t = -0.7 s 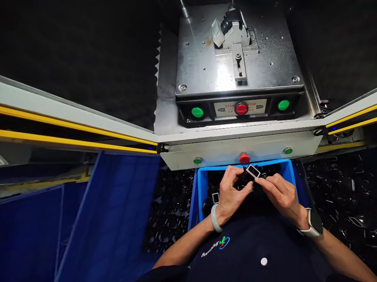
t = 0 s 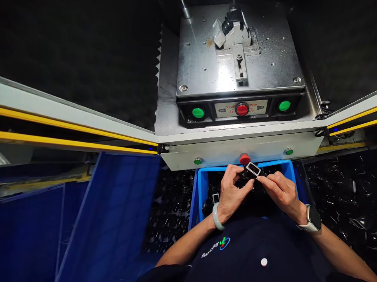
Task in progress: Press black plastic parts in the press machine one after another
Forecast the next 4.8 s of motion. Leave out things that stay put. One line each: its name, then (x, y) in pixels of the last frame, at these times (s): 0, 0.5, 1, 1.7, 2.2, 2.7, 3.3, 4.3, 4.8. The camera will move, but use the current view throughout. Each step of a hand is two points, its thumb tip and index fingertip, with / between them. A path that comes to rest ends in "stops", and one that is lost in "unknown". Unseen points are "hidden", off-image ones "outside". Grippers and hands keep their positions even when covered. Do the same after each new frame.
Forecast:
black plastic part: (250, 172) (247, 172) (249, 172) (249, 172) (248, 172) (251, 176) (250, 173) (247, 165) (213, 48)
left hand: (251, 179)/(247, 173) (249, 177)/(246, 170) (248, 178)/(246, 175) (249, 178)/(245, 174) (247, 175)/(244, 174) (249, 177)/(248, 176) (247, 175)/(246, 175) (249, 174)/(250, 161) (207, 39)/(203, 41)
right hand: (266, 183)/(257, 178) (279, 167)/(280, 164) (265, 185)/(254, 178) (264, 182)/(255, 178) (266, 181)/(264, 178) (262, 181)/(260, 180) (261, 179)/(260, 182) (253, 164)/(253, 165) (221, 9)/outside

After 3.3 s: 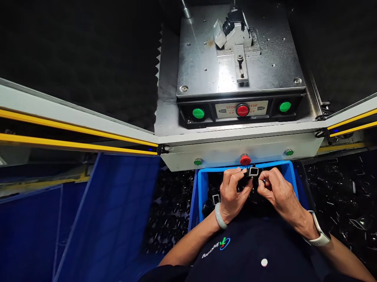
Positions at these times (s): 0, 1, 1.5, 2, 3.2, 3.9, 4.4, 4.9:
black plastic part: (233, 20) (233, 20) (231, 17) (319, 123) hidden hidden hidden hidden
black plastic part: (250, 174) (248, 166) (214, 49) (233, 19) stops
left hand: (248, 176)/(247, 176) (250, 175)/(251, 162) (209, 40)/(204, 42) (224, 17)/(217, 16) (221, 175)/(221, 170) (198, 160)/(195, 151) (247, 202)/(245, 192) (240, 197)/(238, 177)
right hand: (261, 180)/(261, 183) (254, 165)/(254, 166) (222, 9)/outside (301, 106)/(299, 117) (348, 167)/(353, 166) (295, 153)/(294, 149) (293, 181)/(286, 177) (271, 176)/(265, 174)

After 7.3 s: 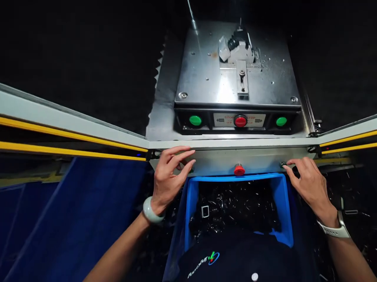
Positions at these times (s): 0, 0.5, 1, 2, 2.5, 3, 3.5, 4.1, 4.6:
black plastic part: (237, 39) (237, 39) (237, 39) (237, 39) (237, 39) (243, 30) (306, 152) (294, 170) hidden
black plastic part: hidden hidden hidden (229, 189) (233, 177) (218, 54) (237, 39) stops
left hand: (193, 158)/(195, 150) (190, 168)/(188, 159) (214, 193)/(219, 193) (218, 185)/(225, 185) (227, 177)/(230, 174) (215, 40)/(212, 48) (217, 58)/(220, 62) (191, 168)/(191, 158) (225, 218)/(226, 207)
right hand: (286, 166)/(288, 164) (288, 164)/(284, 164) (326, 192)/(325, 182) (248, 197)/(247, 185) (242, 175)/(238, 171) (233, 24)/(237, 22) (289, 140)/(292, 145) (288, 166)/(284, 163) (304, 196)/(304, 186)

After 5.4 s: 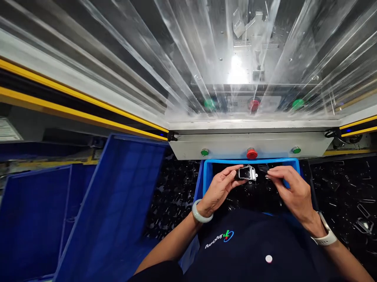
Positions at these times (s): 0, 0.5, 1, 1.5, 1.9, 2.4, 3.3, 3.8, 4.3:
black plastic part: (252, 11) (252, 11) outside (324, 113) (306, 155) hidden hidden hidden hidden
black plastic part: (247, 173) (247, 164) (232, 33) (244, 21) (254, 10) stops
black plastic part: hidden hidden hidden hidden hidden hidden hidden (240, 174) (248, 171)
left hand: (239, 170)/(244, 166) (247, 160)/(242, 159) (223, 17)/(226, 30) unknown
right hand: (272, 177)/(267, 176) (266, 166)/(254, 165) (245, 1)/outside (338, 93)/(316, 98) (300, 149)/(297, 146) (348, 160)/(351, 160) (263, 177)/(260, 175) (270, 171)/(268, 172) (253, 169)/(254, 170)

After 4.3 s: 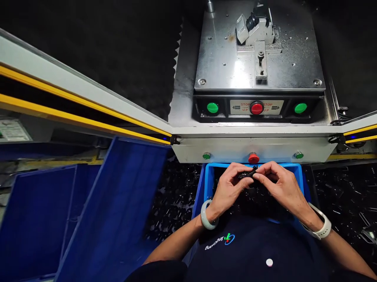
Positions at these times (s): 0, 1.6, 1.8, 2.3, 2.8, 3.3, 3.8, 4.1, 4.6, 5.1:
black plastic part: (257, 17) (331, 122) (318, 149) (316, 161) hidden hidden hidden hidden hidden hidden
black plastic part: (250, 175) (257, 15) (257, 15) (257, 15) (257, 15) (257, 15) (257, 15) (257, 15) (292, 65) (319, 165)
black plastic part: hidden hidden hidden hidden hidden (233, 185) (245, 179) (238, 131) (239, 24) (256, 18)
right hand: (255, 175)/(256, 175) (320, 104)/(312, 116) (308, 146)/(307, 144) (314, 157)/(310, 152) (321, 181)/(319, 176) (247, 181)/(247, 181) (250, 177)/(250, 178) (258, 89)/(256, 89) (273, 70)/(290, 57) (309, 161)/(310, 157)

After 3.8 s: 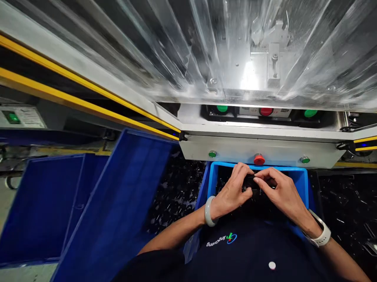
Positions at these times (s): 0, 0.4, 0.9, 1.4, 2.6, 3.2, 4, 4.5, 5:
black plastic part: (273, 21) (273, 21) (305, 71) (326, 172) hidden hidden hidden hidden hidden
black plastic part: (250, 181) (247, 132) (254, 28) (272, 24) stops
black plastic part: hidden hidden hidden hidden hidden hidden (249, 178) (252, 183) (258, 171)
left hand: (247, 189)/(254, 179) (247, 131)/(248, 128) (247, 6)/(248, 38) (262, 45)/(262, 42) (243, 193)/(242, 190) (233, 220)/(243, 213) (248, 174)/(246, 165) (252, 169)/(251, 178) (258, 171)/(258, 164)
right hand: (255, 179)/(254, 180) (270, 92)/(267, 92) (287, 74)/(304, 63) (316, 167)/(317, 164) (332, 199)/(331, 194) (282, 185)/(280, 182) (276, 183)/(275, 178) (273, 188)/(274, 187) (265, 177)/(266, 178)

